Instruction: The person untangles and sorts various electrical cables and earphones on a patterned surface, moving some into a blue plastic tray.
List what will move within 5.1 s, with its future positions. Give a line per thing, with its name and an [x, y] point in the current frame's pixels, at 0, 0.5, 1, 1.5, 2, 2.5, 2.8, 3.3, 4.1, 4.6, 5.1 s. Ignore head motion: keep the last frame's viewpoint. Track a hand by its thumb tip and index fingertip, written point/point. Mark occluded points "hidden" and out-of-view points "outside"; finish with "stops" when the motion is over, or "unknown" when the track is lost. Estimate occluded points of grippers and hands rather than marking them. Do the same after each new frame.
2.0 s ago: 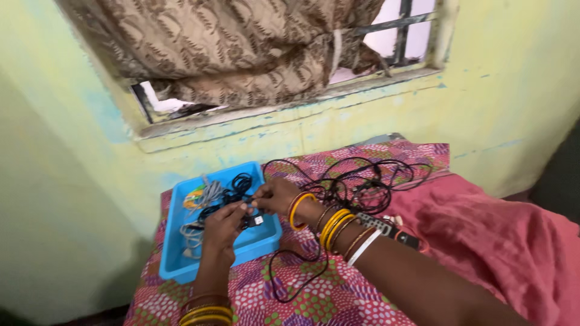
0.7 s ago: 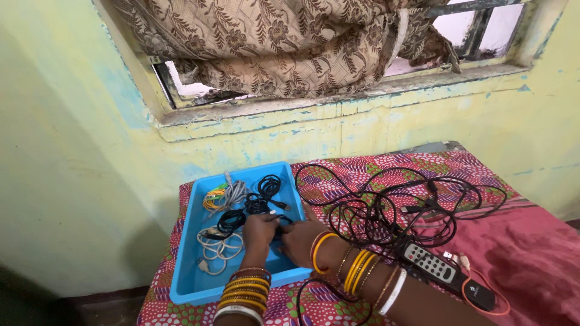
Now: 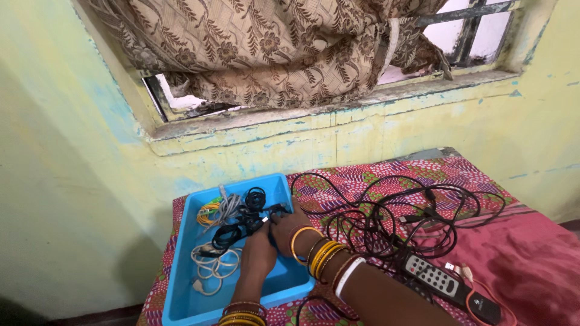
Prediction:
long black USB cable: [358, 231] [358, 231] [358, 231] [348, 243] [351, 237] [342, 233] [338, 236] [341, 239] [340, 221] [333, 209] [319, 222]
left hand: [268, 239]/[272, 217] [265, 244]/[264, 218] [270, 232]/[267, 221] [339, 227]/[338, 220] [339, 260]/[334, 250] [330, 246]/[327, 246] [333, 245]/[328, 242] [334, 216]/[338, 222] [337, 174]/[336, 182] [261, 176]/[266, 182] [309, 189]/[315, 187]
right hand: [281, 238]/[276, 226] [271, 226]/[274, 224] [292, 232]/[291, 228] [358, 226]/[358, 222] [390, 249]/[387, 251] [371, 230]/[363, 217] [364, 238]/[360, 226] [362, 200]/[363, 199] [348, 184]/[342, 181] [355, 187]/[356, 185] [324, 212]/[326, 193]

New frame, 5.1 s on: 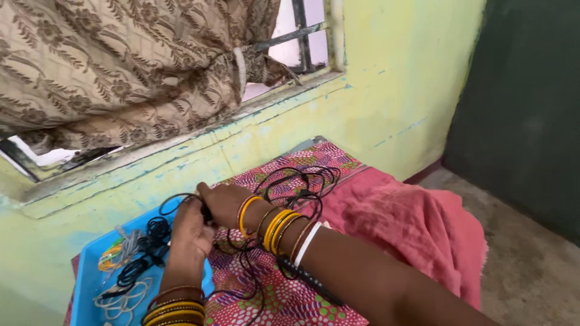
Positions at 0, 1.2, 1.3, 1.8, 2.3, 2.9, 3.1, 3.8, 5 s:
long black USB cable: [217, 222] [214, 208] [210, 205] [211, 209] [210, 216] [218, 216] [229, 212] [219, 235] [212, 226]
left hand: [200, 198]/[205, 194] [189, 173]/[195, 174] [150, 163]/[156, 164] [207, 180]/[208, 198] [195, 179]/[198, 181] [197, 188]/[211, 192] [211, 181]/[218, 195] [203, 209]/[212, 212] [195, 219]/[182, 206]
right hand: [208, 210]/[207, 194] [220, 204]/[230, 208] [239, 214]/[245, 214] [209, 185]/[211, 177] [239, 183]/[228, 176] [202, 202]/[206, 200] [225, 177]/[234, 179] [219, 206]/[196, 195] [222, 229]/[224, 229]

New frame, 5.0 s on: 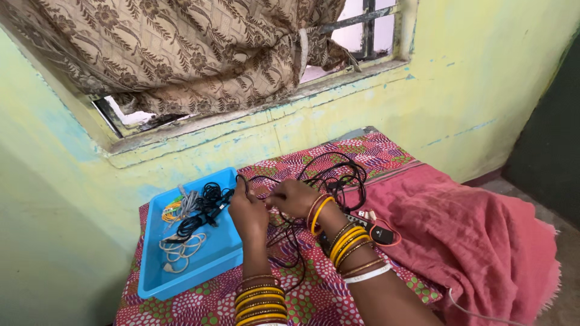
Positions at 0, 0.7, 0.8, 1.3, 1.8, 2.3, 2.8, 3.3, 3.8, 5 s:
long black USB cable: [263, 197] [279, 195] [278, 194] [259, 195] [261, 196] [257, 193] [259, 199] [257, 184] [250, 192] [257, 198]
left hand: [249, 189]/[239, 175] [271, 188]/[281, 197] [262, 185]/[271, 192] [239, 187]/[245, 189] [256, 183]/[266, 189] [246, 179]/[255, 187] [248, 187]/[255, 198] [241, 180]/[249, 185] [231, 184]/[247, 190] [247, 189]/[255, 202]
right hand: [272, 202]/[273, 202] [280, 180]/[280, 182] [275, 182]/[275, 187] [265, 187]/[266, 184] [260, 186]/[259, 183] [262, 187]/[265, 185] [266, 191]/[262, 186] [261, 176]/[269, 171] [261, 183]/[256, 177] [254, 190]/[254, 188]

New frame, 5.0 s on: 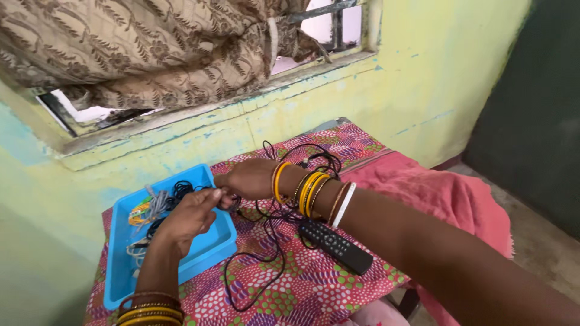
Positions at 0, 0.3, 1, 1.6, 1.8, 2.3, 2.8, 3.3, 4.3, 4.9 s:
long black USB cable: [231, 201] [225, 193] [230, 185] [246, 200] [244, 202] [213, 197] [220, 200] [241, 201] [241, 222] [242, 219]
left hand: [220, 192]/[229, 205] [212, 186]/[219, 199] [212, 181]/[225, 188] [230, 189]/[237, 188] [224, 191]/[235, 192] [193, 175]/[203, 177] [216, 186]/[221, 195] [231, 196]/[244, 209] [216, 202]/[239, 215] [223, 210]/[233, 215]
right hand: [227, 193]/[227, 191] [220, 185]/[221, 196] [240, 178]/[235, 172] [244, 187]/[239, 191] [250, 194]/[244, 196] [237, 205]/[245, 216] [239, 206]/[242, 205] [247, 187]/[246, 185] [249, 210]/[249, 213] [249, 192]/[250, 212]

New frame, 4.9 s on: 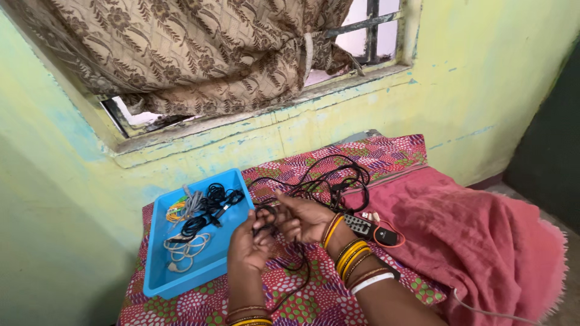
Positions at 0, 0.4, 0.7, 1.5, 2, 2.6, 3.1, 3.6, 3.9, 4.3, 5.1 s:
long black USB cable: [268, 219] [265, 216] [272, 218] [273, 213] [264, 201] [247, 207] [233, 197] [248, 208] [229, 208] [247, 205] [253, 194]
left hand: [250, 209]/[259, 215] [248, 210]/[258, 213] [256, 212]/[267, 215] [256, 204]/[265, 209] [247, 194]/[265, 195] [232, 200]/[242, 200] [224, 183]/[231, 185] [244, 205]/[244, 210] [214, 197]/[225, 199] [238, 201]/[248, 206] [249, 181]/[257, 183]
right hand: [277, 193]/[277, 212] [275, 195]/[269, 209] [275, 200]/[272, 212] [275, 197]/[268, 201] [266, 191]/[256, 189] [269, 206]/[264, 209] [255, 223]/[268, 229] [262, 207]/[266, 212] [263, 221]/[266, 222] [276, 197]/[272, 180] [265, 208]/[258, 206]

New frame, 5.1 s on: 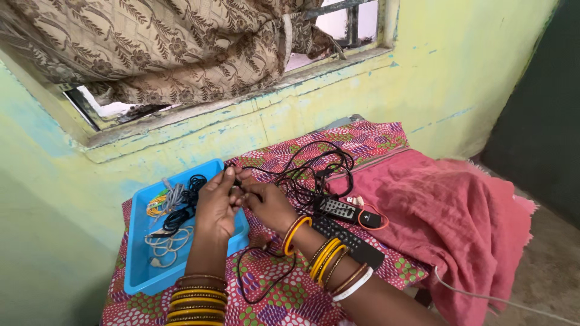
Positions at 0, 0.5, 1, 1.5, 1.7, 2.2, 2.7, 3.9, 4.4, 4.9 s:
long black USB cable: [236, 183] [228, 183] [236, 196] [251, 198] [247, 194] [244, 194] [244, 191] [243, 207] [243, 200] [247, 204]
left hand: [230, 169]/[239, 171] [233, 178]/[230, 184] [235, 191]/[233, 202] [244, 194]/[251, 210] [233, 183]/[244, 196] [228, 178]/[240, 188] [230, 183]/[237, 192] [232, 198]/[241, 207] [226, 189]/[234, 199] [234, 195]/[242, 206]
right hand: [249, 196]/[241, 194] [247, 201]/[246, 207] [252, 192]/[256, 194] [256, 185]/[255, 184] [255, 186]/[250, 188] [251, 183]/[244, 189] [243, 187]/[237, 194] [241, 201]/[227, 195] [247, 188]/[242, 183] [273, 183]/[272, 188]

